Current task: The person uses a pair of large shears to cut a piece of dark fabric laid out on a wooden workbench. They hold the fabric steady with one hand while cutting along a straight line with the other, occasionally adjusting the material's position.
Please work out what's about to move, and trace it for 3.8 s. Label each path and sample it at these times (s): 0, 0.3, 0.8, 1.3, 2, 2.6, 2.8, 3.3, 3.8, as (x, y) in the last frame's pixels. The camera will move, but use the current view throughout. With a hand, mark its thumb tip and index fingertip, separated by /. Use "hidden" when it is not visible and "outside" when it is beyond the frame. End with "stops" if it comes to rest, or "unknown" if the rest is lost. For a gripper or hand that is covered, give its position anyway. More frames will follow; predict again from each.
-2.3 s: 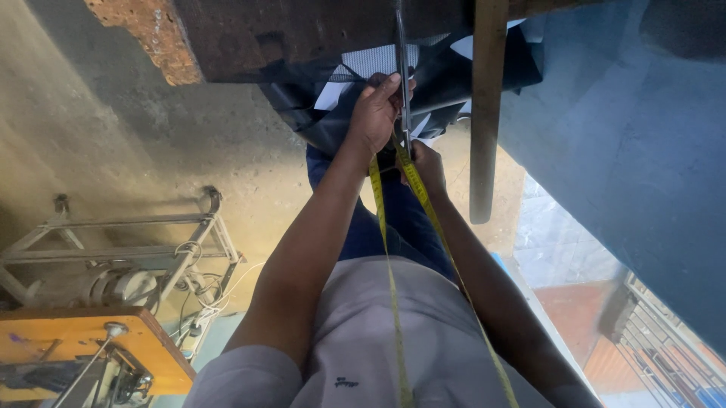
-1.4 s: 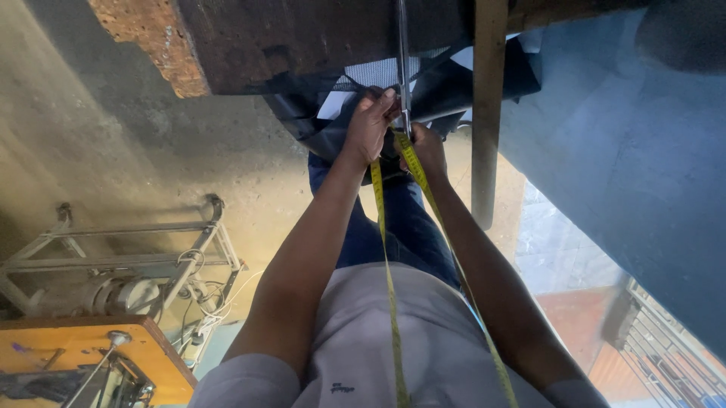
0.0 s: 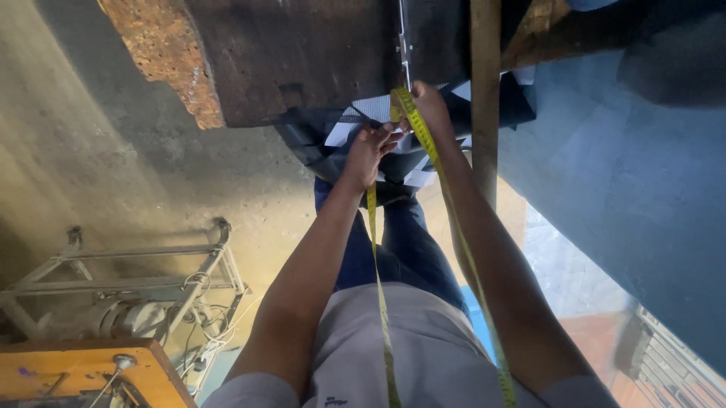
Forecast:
large metal shears: (404, 50) (405, 47) (403, 6) (402, 4) outside outside outside outside outside
dark mesh fabric: (335, 61) (335, 56) (331, 42) (330, 9) stops
left hand: (391, 123)/(386, 129) (391, 121)/(390, 124) (390, 126)/(397, 124) (378, 87)/(374, 110) (333, 3)/outside (336, 11)/outside stops
right hand: (398, 101)/(396, 104) (395, 98)/(399, 100) (397, 53)/(393, 56) (392, 56)/(393, 53) (388, 23)/(390, 20) (390, 23)/(391, 29) outside outside outside

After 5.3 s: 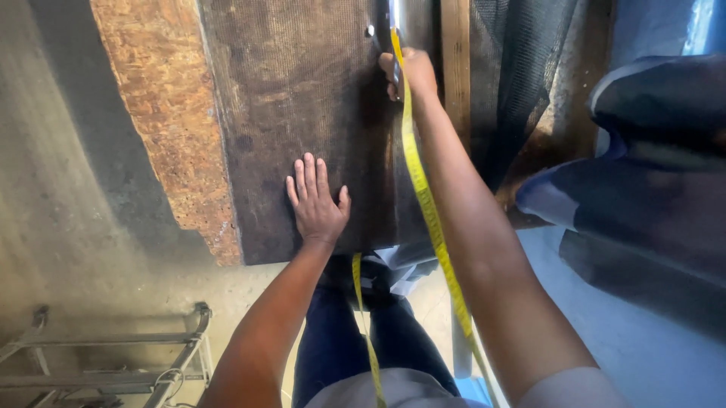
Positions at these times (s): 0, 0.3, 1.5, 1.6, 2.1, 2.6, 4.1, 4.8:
large metal shears: (395, 27) (398, 4) outside outside outside outside outside outside
dark mesh fabric: (323, 119) (323, 119) (323, 119) (323, 119) (323, 119) (323, 119) outside outside
left hand: (344, 187)/(319, 160) (344, 187)/(320, 161) (342, 189)/(319, 161) (344, 191)/(320, 163) (315, 207)/(308, 177) (369, 65)/(372, 47) outside outside
right hand: (385, 64)/(387, 66) (383, 24)/(388, 30) outside outside (391, 2)/(397, 9) (376, 10)/(377, 24) (388, 30)/(399, 17) (373, 16)/(387, 34)

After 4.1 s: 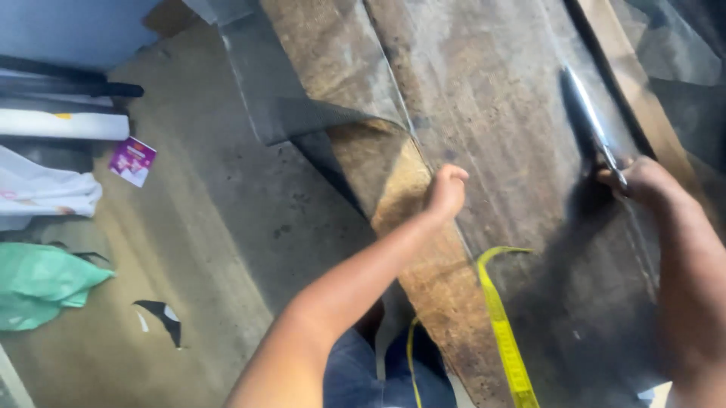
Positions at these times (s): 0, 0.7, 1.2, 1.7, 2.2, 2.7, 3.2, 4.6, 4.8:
large metal shears: (599, 138) (600, 138) (582, 120) (576, 120) (567, 88) (561, 54) (559, 42) outside outside
dark mesh fabric: (459, 130) (409, 80) stops
left hand: (455, 184)/(466, 179) (527, 94)/(526, 53) (521, 82)/(522, 43) (528, 69)/(524, 38) (528, 69)/(525, 37) (529, 67)/(527, 34) (529, 66)/(526, 35) (519, 85)/(519, 51) (520, 82)/(519, 49)
right hand: (599, 177)/(598, 162) (599, 178)/(608, 183) (588, 152)/(597, 155) (582, 152)/(594, 155) (573, 118)/(583, 121) (563, 81)/(574, 90) (564, 71)/(575, 78) outside outside

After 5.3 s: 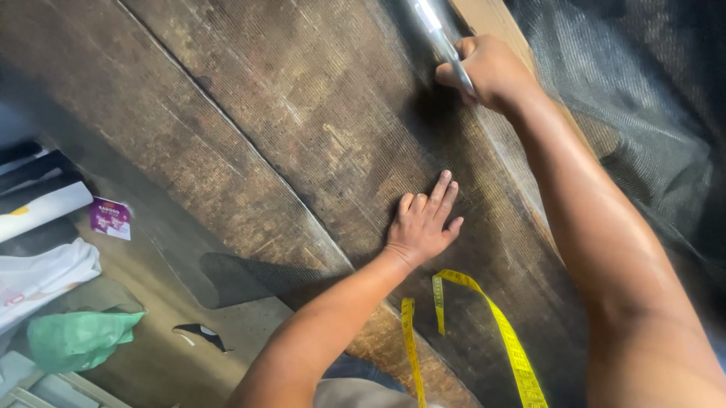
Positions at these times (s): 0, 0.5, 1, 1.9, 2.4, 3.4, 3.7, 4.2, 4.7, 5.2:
large metal shears: (442, 41) (444, 48) (485, 303) (376, 297) (375, 291) (367, 255) (368, 250) (350, 242) (354, 237) (340, 216)
dark mesh fabric: (335, 150) (335, 150) (335, 150) (365, 216) (356, 224) (336, 226) (333, 227) (313, 225) (305, 226) (291, 224)
left hand: (460, 218)/(454, 183) (461, 217)/(454, 182) (384, 285)/(382, 279) (350, 312)/(344, 312) (365, 319)/(358, 320) (366, 326)/(362, 324) (367, 326)/(361, 327) (368, 329)/(363, 324) (369, 330)/(364, 329) (370, 333)/(365, 330)
right hand: (442, 79)/(465, 81) (448, 81)/(456, 85) (477, 371)/(481, 361) (386, 346)/(392, 339) (386, 338)/(394, 335) (375, 311)/(391, 303) (379, 307)/(393, 301) (356, 291)/(372, 281) (359, 280)/(374, 274) (351, 263)/(361, 260)

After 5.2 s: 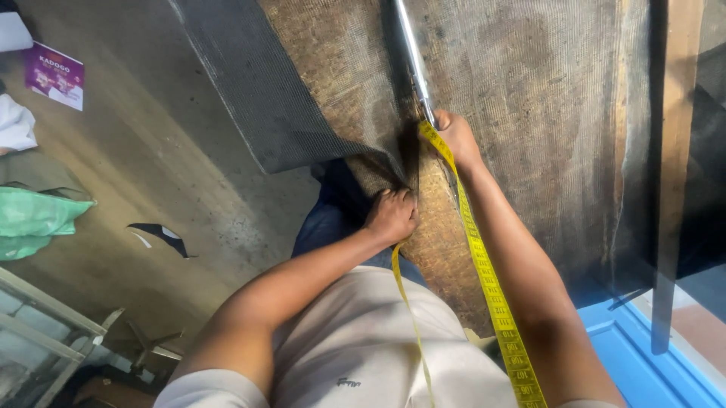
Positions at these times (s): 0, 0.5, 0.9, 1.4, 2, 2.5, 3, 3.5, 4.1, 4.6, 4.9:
large metal shears: (417, 77) (413, 46) (412, 41) (402, 6) outside outside outside outside outside outside outside
dark mesh fabric: (335, 93) (324, 84) (322, 82) (313, 73) (305, 62) (299, 54) (298, 50) stops
left hand: (415, 211)/(411, 208) (414, 212)/(410, 209) (415, 216)/(411, 209) (411, 213)/(409, 210) (413, 216)/(411, 212) (411, 212)/(408, 214) (412, 215)/(411, 216) (413, 217)/(414, 216) (412, 216)/(411, 217) (418, 221)/(417, 216) (414, 223)/(416, 221)
right hand: (417, 132)/(426, 133) (406, 99)/(414, 101) (414, 93)/(419, 102) (398, 52)/(408, 62) (388, 16)/(395, 28) (400, 6)/(409, 14) outside outside outside outside outside

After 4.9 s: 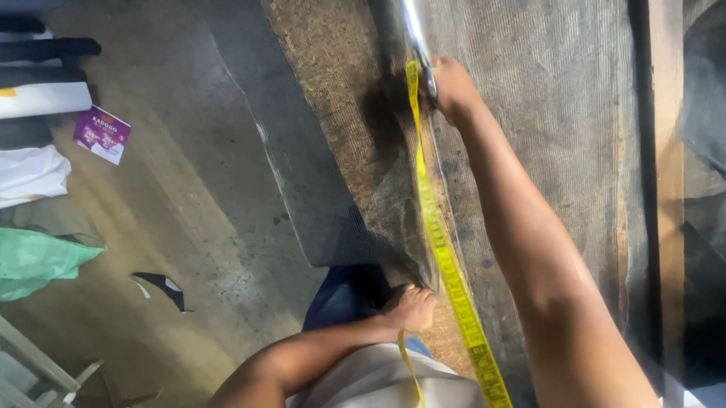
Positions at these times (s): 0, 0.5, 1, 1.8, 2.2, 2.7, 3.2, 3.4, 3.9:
large metal shears: (420, 43) (415, 26) outside outside outside (575, 202) (644, 228) (614, 241) (615, 326)
dark mesh fabric: (338, 145) (337, 143) (334, 141) (332, 135) (330, 133) (333, 151) (373, 181) (378, 203) (363, 248)
left hand: (427, 310)/(429, 308) (425, 313)/(429, 309) (425, 314)/(427, 309) (429, 314)/(429, 309) (426, 309)/(429, 308) (424, 309)/(427, 304) (461, 283)/(452, 266) (477, 271)/(486, 240) (485, 376)/(501, 332)
right hand: (418, 71)/(420, 87) (418, 69)/(422, 75) (411, 31)/(409, 38) outside (419, 3)/(407, 20) (557, 249)/(572, 248) (626, 263)/(650, 255) (608, 275)/(629, 264) (605, 358)/(634, 341)

